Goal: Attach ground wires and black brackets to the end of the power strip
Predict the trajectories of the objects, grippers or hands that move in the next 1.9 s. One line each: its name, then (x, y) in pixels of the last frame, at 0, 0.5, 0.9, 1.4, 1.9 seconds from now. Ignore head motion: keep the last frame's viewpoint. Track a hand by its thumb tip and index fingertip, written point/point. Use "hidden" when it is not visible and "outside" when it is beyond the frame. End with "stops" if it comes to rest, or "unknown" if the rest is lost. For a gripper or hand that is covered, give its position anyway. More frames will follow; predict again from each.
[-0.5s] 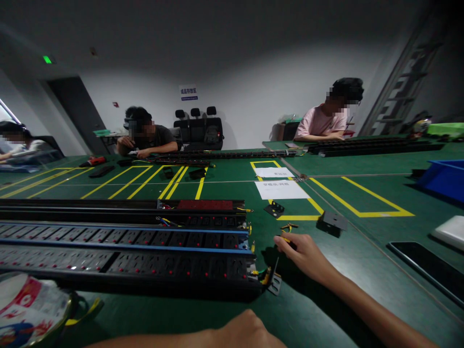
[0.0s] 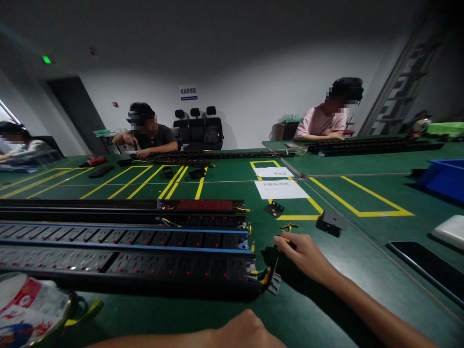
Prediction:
short yellow-green ground wire: (285, 240) (287, 241) (276, 240) (275, 247) (252, 222)
right hand: (274, 236)/(283, 255) (281, 237)/(281, 250) (285, 236)/(282, 250) (282, 234)/(278, 250) (283, 225)/(278, 243)

